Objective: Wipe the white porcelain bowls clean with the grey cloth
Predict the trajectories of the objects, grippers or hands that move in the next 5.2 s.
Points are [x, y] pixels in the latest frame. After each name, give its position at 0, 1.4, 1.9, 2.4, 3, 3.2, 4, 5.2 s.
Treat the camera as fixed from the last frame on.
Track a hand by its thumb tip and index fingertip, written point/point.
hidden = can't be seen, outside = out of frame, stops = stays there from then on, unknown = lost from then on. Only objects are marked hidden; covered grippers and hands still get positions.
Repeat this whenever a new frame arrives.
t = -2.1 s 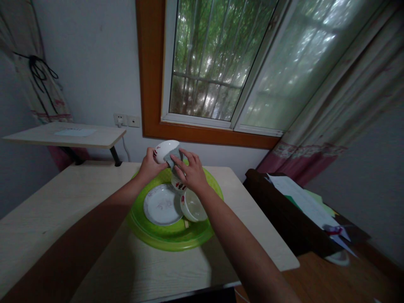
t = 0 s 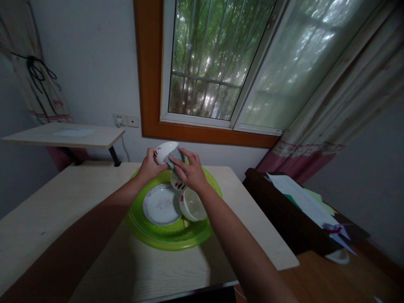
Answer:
white porcelain bowl with red pattern: [166, 153] [167, 154] [167, 157] [167, 154] [168, 157] [167, 156] [169, 158] [175, 154]
grey cloth: [174, 157] [179, 162] [174, 160] [179, 165] [174, 163] [179, 164] [179, 163] [177, 172]
left hand: [169, 165]/[158, 154] [166, 161]/[156, 153] [169, 169]/[162, 158] [166, 161]/[156, 153] [168, 169]/[162, 157] [168, 164]/[159, 154] [172, 169]/[162, 157] [166, 166]/[164, 147]
right hand: [177, 168]/[170, 158] [183, 166]/[177, 156] [175, 171]/[168, 163] [184, 165]/[178, 157] [175, 171]/[168, 163] [181, 167]/[175, 157] [177, 168]/[179, 151] [183, 171]/[176, 167]

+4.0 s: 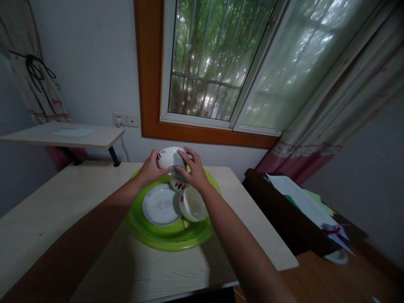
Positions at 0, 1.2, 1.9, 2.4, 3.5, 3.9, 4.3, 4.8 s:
grey cloth: [179, 163] [177, 172] [177, 175] [196, 164] [176, 159] [176, 166] hidden hidden
left hand: [171, 169]/[161, 158] [166, 166]/[164, 147] [157, 154]/[160, 150] [161, 157]/[162, 152] [163, 157]/[165, 153] [160, 156]/[161, 152] [155, 152]/[155, 150] [152, 151]/[152, 150]
right hand: [177, 168]/[178, 151] [182, 171]/[175, 167] [180, 172]/[172, 167] [197, 154]/[207, 154] [170, 173]/[174, 166] [172, 173]/[178, 173] [192, 161]/[194, 164] [178, 185]/[181, 183]

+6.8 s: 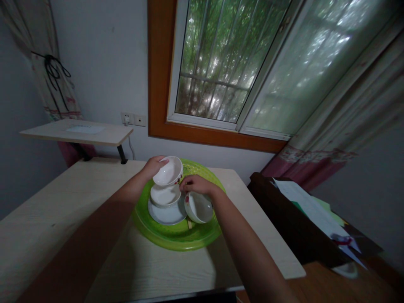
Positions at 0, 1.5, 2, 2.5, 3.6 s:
white porcelain bowl with red pattern: [168, 172] [164, 190] stops
white porcelain bowl with red and yellow motif: [199, 207] [192, 194] [187, 173] [181, 168] [175, 167]
left hand: [171, 161]/[169, 163] [174, 174]/[173, 174] [176, 162]/[178, 165] unknown
right hand: [182, 190]/[180, 191] [186, 185]/[187, 188] [193, 167]/[191, 169] [196, 163]/[192, 168] [200, 194]/[199, 189]

